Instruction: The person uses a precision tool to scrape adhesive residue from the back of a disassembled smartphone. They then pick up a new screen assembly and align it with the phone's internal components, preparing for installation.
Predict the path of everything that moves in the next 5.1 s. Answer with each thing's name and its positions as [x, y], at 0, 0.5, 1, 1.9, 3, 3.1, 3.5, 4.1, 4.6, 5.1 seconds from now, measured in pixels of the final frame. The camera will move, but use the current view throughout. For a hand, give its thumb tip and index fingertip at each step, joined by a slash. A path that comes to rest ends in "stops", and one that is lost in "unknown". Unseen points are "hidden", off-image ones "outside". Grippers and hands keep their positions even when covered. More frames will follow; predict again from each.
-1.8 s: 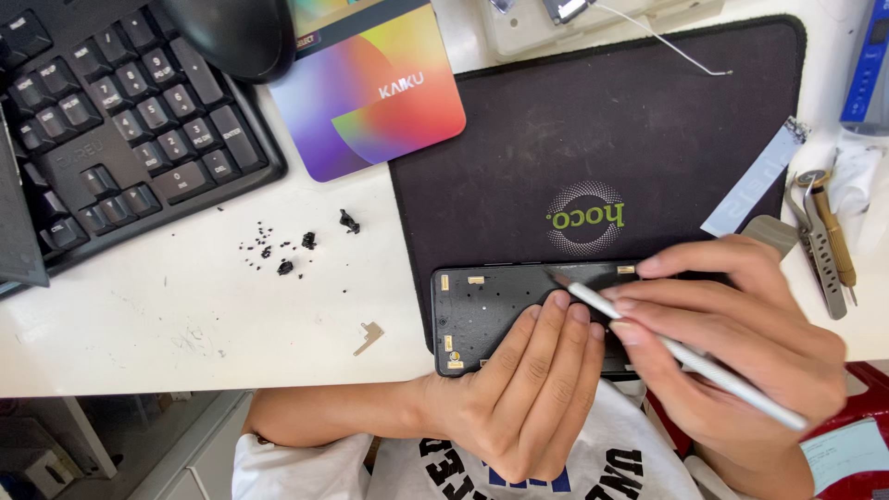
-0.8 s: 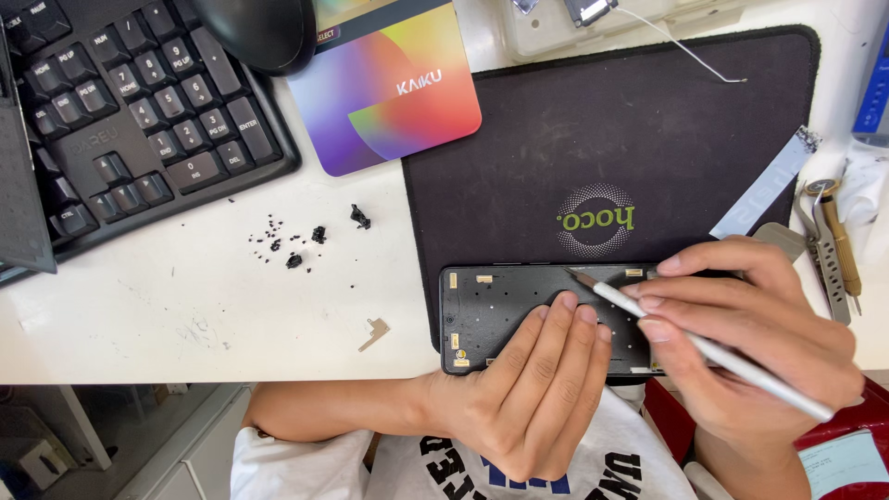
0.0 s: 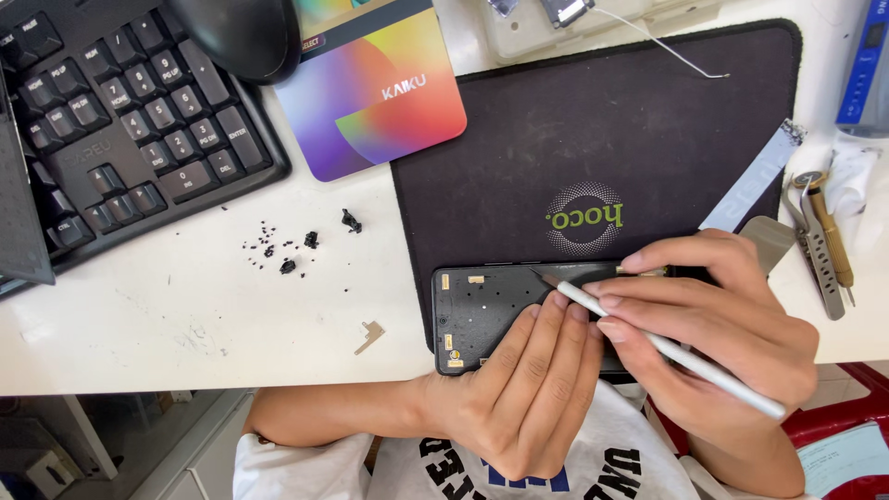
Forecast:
silver precision knife: [661, 343] [641, 344] [623, 336] [678, 329] [646, 319] [674, 322] [609, 325] [696, 312] [704, 336] [686, 327]
left hand: [565, 357]/[575, 313] [564, 364]/[570, 320] [568, 359]/[580, 325] [572, 358]/[581, 317] [565, 349]/[575, 310] [567, 355]/[577, 317] [566, 352]/[571, 319] [576, 357]/[586, 322] [571, 357]/[592, 339] [566, 365]/[587, 324]
right hand: [607, 319]/[623, 299] [576, 315]/[588, 292] [565, 334]/[583, 292] [618, 317]/[634, 289] [594, 316]/[593, 280] [621, 313]/[614, 277] [559, 316]/[554, 282] [685, 310]/[684, 284] [702, 353]/[680, 316] [655, 327]/[652, 292]

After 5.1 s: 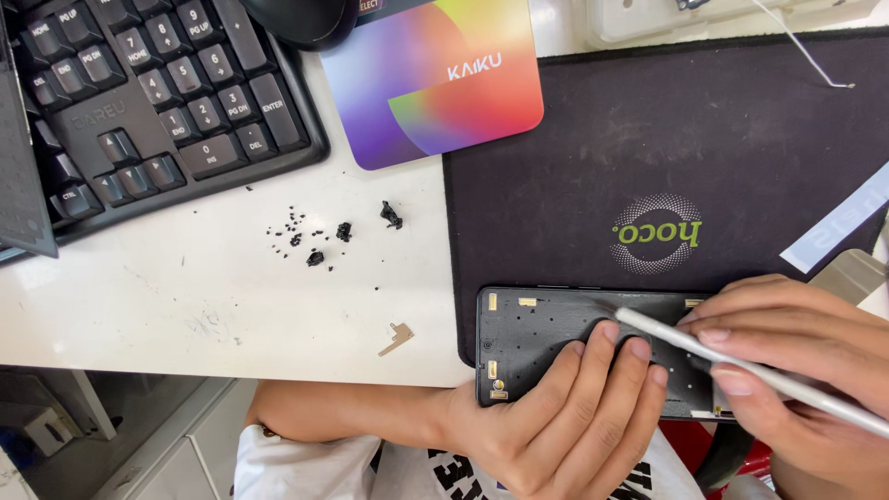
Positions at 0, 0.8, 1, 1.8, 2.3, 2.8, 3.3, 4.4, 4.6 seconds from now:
silver precision knife: [747, 368] [743, 370] [742, 370] [725, 374] [711, 374] [707, 378] [742, 374] [709, 376] [724, 378]
right hand: [709, 362]/[711, 324] [703, 357]/[710, 328] [701, 357]/[709, 323] [685, 362]/[697, 332] [674, 367]/[686, 338] [671, 375]/[673, 339] [693, 361]/[697, 326] [669, 361]/[678, 331] [677, 357]/[684, 331]

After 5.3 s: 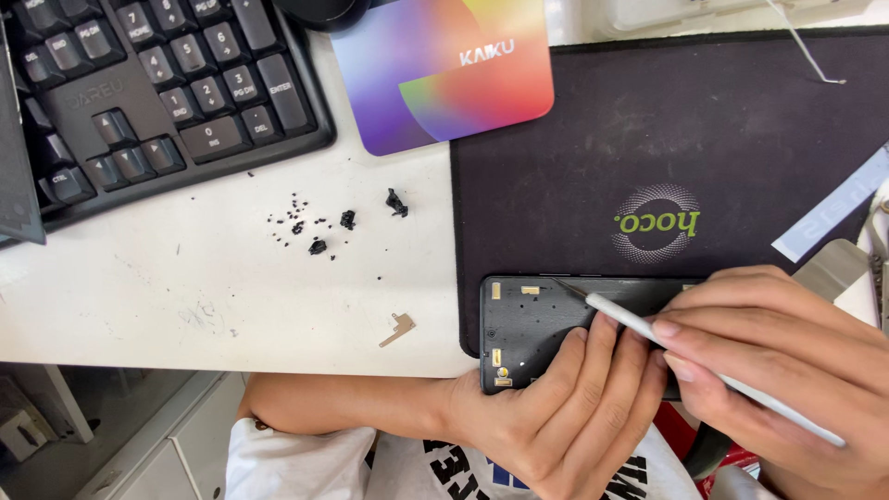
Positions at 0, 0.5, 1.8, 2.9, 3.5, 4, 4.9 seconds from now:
silver precision knife: [702, 361] [699, 359] [681, 352] [677, 350] [692, 358] [691, 355] [686, 344]
left hand: [621, 389]/[648, 341] [622, 391]/[649, 340] [625, 384]/[645, 339] [622, 387]/[641, 342] [634, 394]/[644, 346] [630, 402]/[643, 350] [634, 403]/[645, 348]
right hand: [655, 347]/[667, 318] [666, 355]/[667, 317] [654, 345]/[654, 311] [642, 329]/[651, 296] [661, 353]/[659, 314] [665, 353]/[655, 310] [654, 327]/[661, 301]

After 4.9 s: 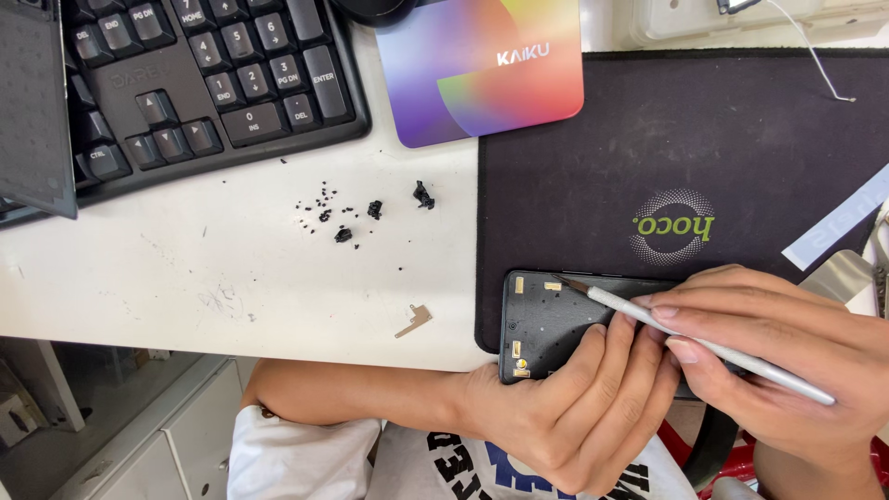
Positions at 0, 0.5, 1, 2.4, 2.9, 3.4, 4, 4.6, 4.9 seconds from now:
silver precision knife: [696, 340] [693, 346] [645, 339] [636, 349] [635, 348] [678, 352] [660, 344] [749, 370] [718, 360]
left hand: [645, 396]/[657, 343] [633, 383]/[650, 341] [627, 380]/[638, 340] [631, 384]/[611, 350] [639, 381]/[627, 343] [633, 384]/[631, 344] [632, 380]/[635, 334] [635, 387]/[655, 341] [634, 400]/[666, 354]
right hand: [664, 324]/[672, 299] [659, 327]/[663, 294] [629, 347]/[625, 302] [623, 361]/[617, 313] [619, 362]/[613, 311] [657, 343]/[655, 298] [642, 343]/[644, 299] [724, 370]/[714, 336] [693, 362]/[681, 324]

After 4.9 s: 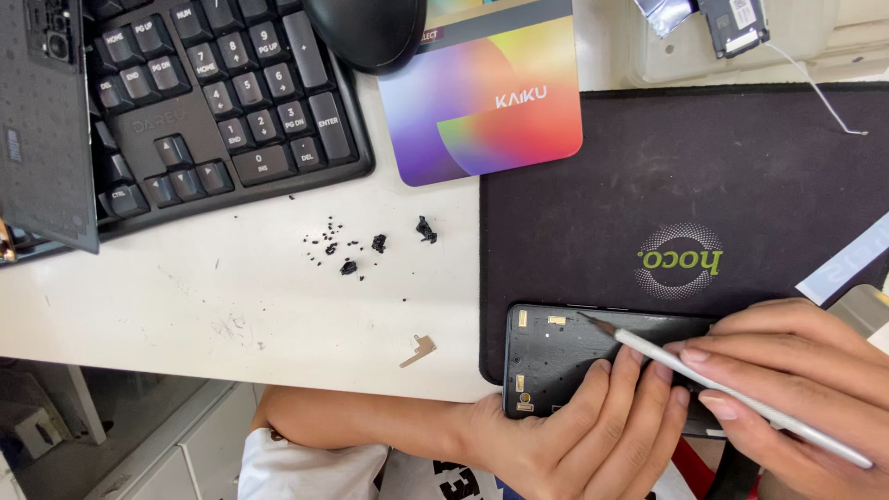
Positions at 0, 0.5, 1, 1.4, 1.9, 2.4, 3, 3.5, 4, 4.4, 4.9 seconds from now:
silver precision knife: [726, 390] [741, 388] [700, 382] [731, 384] [696, 383] [819, 386] [819, 385] [821, 385] [814, 383] [806, 383] [822, 378]
left hand: [638, 431]/[670, 385] [645, 423]/[669, 379] [648, 435]/[659, 373] [640, 426]/[658, 372] [634, 414]/[652, 368] [625, 408]/[668, 372] [622, 403]/[665, 373] stops
right hand: [701, 391]/[688, 352] [711, 385]/[701, 349] [670, 364]/[672, 326] [696, 375]/[693, 337] [660, 364]/[671, 323] [801, 383]/[797, 357] [792, 381]/[783, 340] [796, 382]/[779, 345] [789, 381]/[768, 346] [779, 370]/[769, 339] [790, 369]/[777, 336]

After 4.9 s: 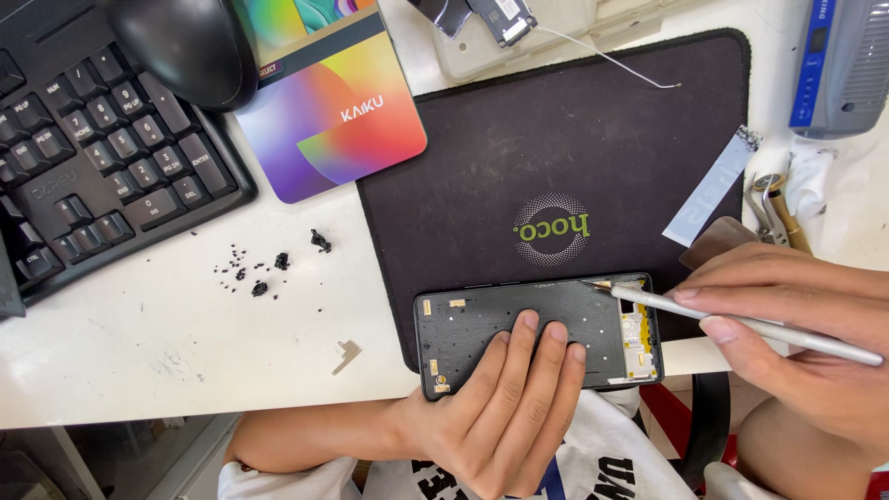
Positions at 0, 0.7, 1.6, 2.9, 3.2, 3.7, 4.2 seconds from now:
silver precision knife: [732, 321] [714, 324] [706, 333] [692, 333] [693, 334] [677, 349] [688, 358]
right hand: [706, 318]/[687, 288] [693, 313]/[673, 287] [686, 321]/[682, 294] [671, 327]/[671, 299] [670, 331]/[669, 303] [646, 340]/[654, 316] [656, 358]/[652, 323]

